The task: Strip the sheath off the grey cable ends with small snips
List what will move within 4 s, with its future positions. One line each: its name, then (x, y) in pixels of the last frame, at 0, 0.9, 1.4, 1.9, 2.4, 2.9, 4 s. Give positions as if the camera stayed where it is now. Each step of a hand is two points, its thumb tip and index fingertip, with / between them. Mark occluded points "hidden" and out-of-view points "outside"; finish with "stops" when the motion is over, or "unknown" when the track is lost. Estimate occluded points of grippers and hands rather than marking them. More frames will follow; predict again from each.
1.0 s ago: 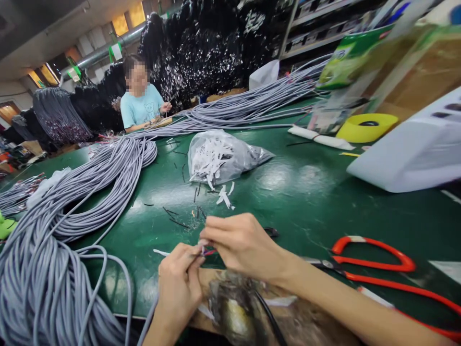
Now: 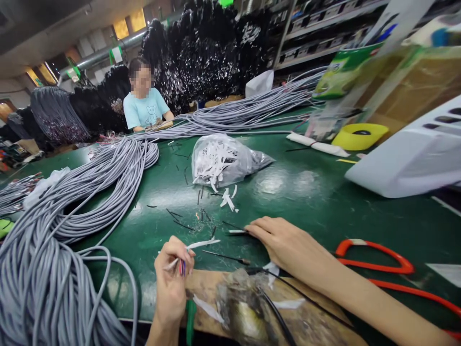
grey cable: (180, 258) (192, 261) (196, 265) (201, 265) (202, 267) (181, 261) (179, 258)
small black snips: (241, 231) (220, 258) (226, 264) (235, 262) (241, 262) (254, 232) (270, 245)
left hand: (188, 255)/(189, 263) (200, 269)/(206, 285) (204, 271)/(213, 289) (208, 270)/(220, 281) (210, 270)/(224, 282) (195, 249)/(204, 253) (197, 246)/(199, 246)
right hand: (260, 228)/(246, 235) (201, 252)/(202, 266) (203, 252)/(207, 269) (204, 250)/(215, 270) (208, 247)/(222, 268) (258, 224)/(251, 230) (197, 244)/(203, 255)

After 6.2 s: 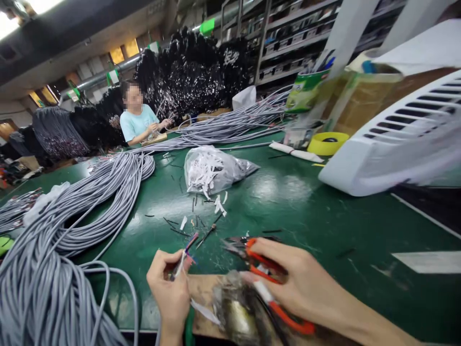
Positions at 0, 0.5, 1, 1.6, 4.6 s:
red-handled scissors: (265, 270) (218, 269) (216, 263) (214, 249) (353, 256)
left hand: (188, 255)/(187, 260) (187, 261)/(190, 268) (188, 258)/(188, 256) (199, 258)/(198, 254) (166, 318)/(170, 304)
right hand: (242, 265)/(253, 268) (208, 270)/(209, 262) (203, 256)/(220, 267) (192, 251)/(207, 249) (192, 241)/(196, 248)

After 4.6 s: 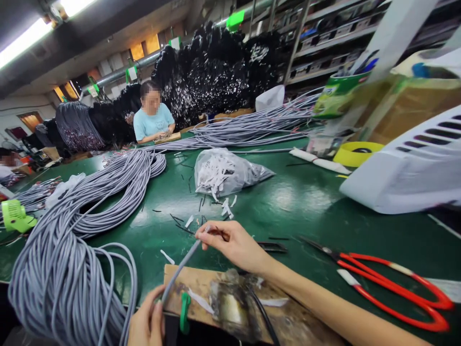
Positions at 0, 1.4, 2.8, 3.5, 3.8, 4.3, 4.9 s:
grey cable: (189, 256) (198, 234) (194, 230) (198, 238) (194, 233) (200, 236) (189, 233)
left hand: (166, 298)/(170, 289) (198, 236)/(206, 233) (193, 237)/(201, 242) (194, 240)/(200, 232) (193, 236)/(201, 239) (198, 239)/(209, 245) (192, 231)/(191, 251)
right hand: (195, 233)/(199, 241) (207, 228)/(204, 241) unknown

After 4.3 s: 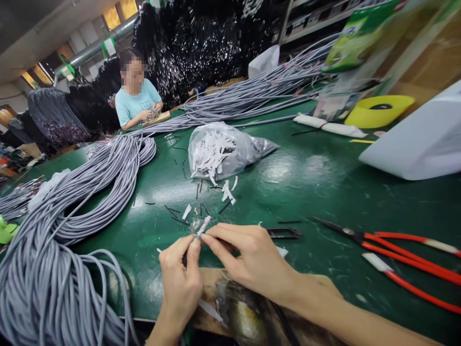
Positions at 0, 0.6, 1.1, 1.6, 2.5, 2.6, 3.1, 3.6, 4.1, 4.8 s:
grey cable: (197, 236) (184, 235) (191, 238) (185, 235) (182, 240) (184, 240) (198, 244) (198, 251) (198, 238) (199, 251)
thin black sleeve tube: hidden hidden hidden hidden (211, 235) (213, 235) (212, 222) (217, 222) (229, 237) hidden
left hand: (195, 240)/(209, 246) (186, 235)/(188, 256) (192, 237)/(193, 260) (182, 234)/(191, 246) (180, 224)/(189, 242) (181, 223)/(188, 241) (192, 227)/(200, 241) (186, 230)/(195, 251) (210, 245)/(208, 259) (195, 244)/(194, 273)
right hand: (206, 233)/(204, 246) (200, 235)/(201, 249) (198, 238)/(203, 257) (194, 245)/(197, 241) (195, 235)/(198, 245) (196, 236)/(199, 246) (196, 226)/(197, 231) (200, 224)/(205, 235) (197, 235)/(198, 233) (211, 230)/(204, 219)

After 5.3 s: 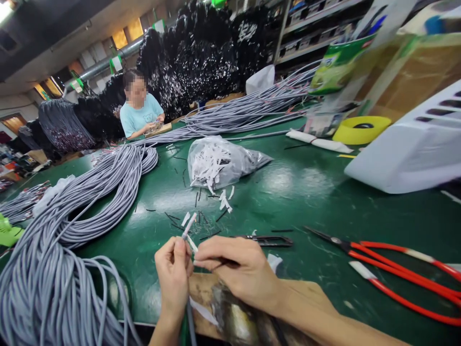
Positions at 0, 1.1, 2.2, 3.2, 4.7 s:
grey cable: (184, 237) (194, 248) (196, 246) (176, 261) (192, 256)
left hand: (187, 238)/(190, 263) (201, 250)/(197, 233) (192, 247)/(192, 231) (180, 266)/(188, 269) (203, 249)/(207, 266)
right hand: (200, 252)/(198, 263) (207, 237)/(206, 245) (199, 228)/(205, 242) (206, 227)/(202, 234) (206, 247)/(201, 256)

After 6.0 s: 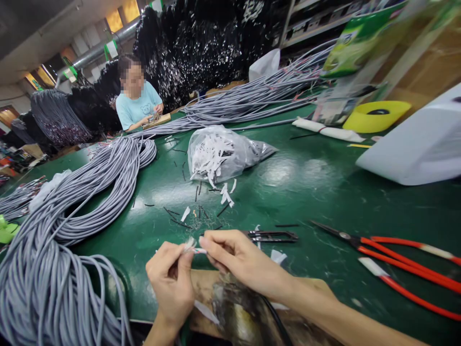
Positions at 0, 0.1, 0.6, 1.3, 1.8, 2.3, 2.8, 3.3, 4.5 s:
grey cable: (187, 251) (185, 250) (176, 252) (180, 262) (198, 245) (204, 264) (194, 253) (196, 262) (184, 252)
small black snips: (272, 236) (272, 236) (272, 236) (272, 236) (272, 236) (272, 236) (272, 236) (272, 236) (243, 231)
thin black sleeve tube: (235, 263) (234, 263) (239, 261) (236, 253) (234, 247) (232, 246) (229, 245) (228, 244) hidden
left hand: (187, 249)/(198, 256) (189, 247)/(200, 260) (173, 237)/(181, 261) (184, 255)/(181, 252) (192, 254)/(200, 243) (201, 260)/(215, 269) (196, 251)/(203, 259) (196, 263)/(206, 265) (181, 252)/(190, 242)
right hand: (195, 242)/(213, 264) (198, 243)/(203, 253) (199, 241)/(198, 240) (205, 227)/(208, 242) (206, 232)/(205, 245) (201, 243)/(215, 259) (198, 236)/(206, 253) (213, 236)/(222, 257) (252, 229)/(245, 234)

